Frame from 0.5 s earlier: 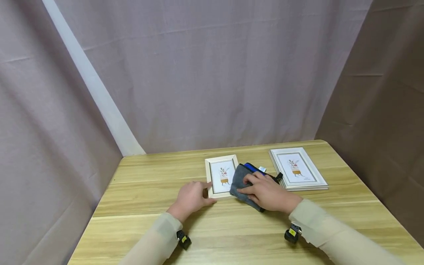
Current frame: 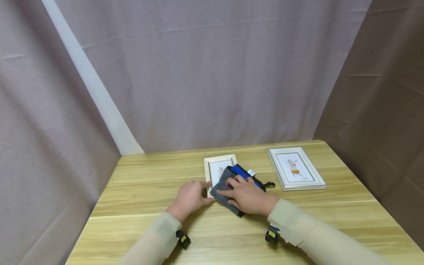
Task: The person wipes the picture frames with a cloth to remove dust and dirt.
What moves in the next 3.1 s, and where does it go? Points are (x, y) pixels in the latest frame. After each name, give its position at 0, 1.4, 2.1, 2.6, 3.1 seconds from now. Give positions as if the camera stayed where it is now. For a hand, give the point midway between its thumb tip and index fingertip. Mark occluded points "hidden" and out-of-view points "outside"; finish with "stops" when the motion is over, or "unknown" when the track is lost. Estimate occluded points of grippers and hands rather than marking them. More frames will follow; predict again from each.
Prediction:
gray and blue cleaning cloth: (235, 188) (240, 190) (232, 228) (233, 233) (233, 232)
right hand: (229, 197) (241, 200) (232, 243) (231, 218) (243, 174)

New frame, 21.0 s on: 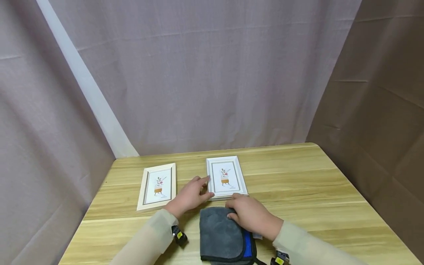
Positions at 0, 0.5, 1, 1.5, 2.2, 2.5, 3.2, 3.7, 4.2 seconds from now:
gray and blue cleaning cloth: (226, 235) (253, 209) (257, 203) (255, 202) (254, 201) (254, 201) (249, 192) (246, 180) (244, 173)
right hand: (234, 213) (260, 190) (262, 179) (249, 192) (248, 189) (247, 188) (245, 182) (243, 173) (240, 166)

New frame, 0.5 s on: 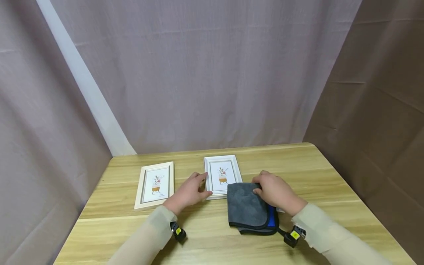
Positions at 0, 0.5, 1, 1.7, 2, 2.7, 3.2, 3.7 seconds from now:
gray and blue cleaning cloth: (251, 208) (255, 202) (252, 201) (252, 200) (251, 200) (247, 191) (244, 180) (242, 172)
right hand: (258, 189) (260, 178) (247, 191) (245, 188) (244, 187) (243, 181) (240, 172) (238, 165)

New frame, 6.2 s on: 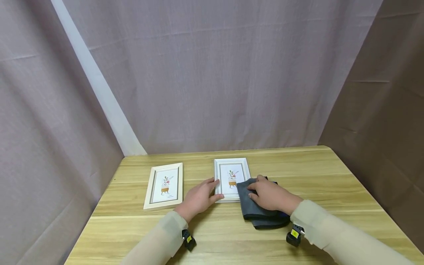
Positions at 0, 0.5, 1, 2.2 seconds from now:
gray and blue cleaning cloth: (261, 202) (261, 204) (258, 198) (251, 173)
right hand: (254, 192) (255, 193) (253, 188) (248, 164)

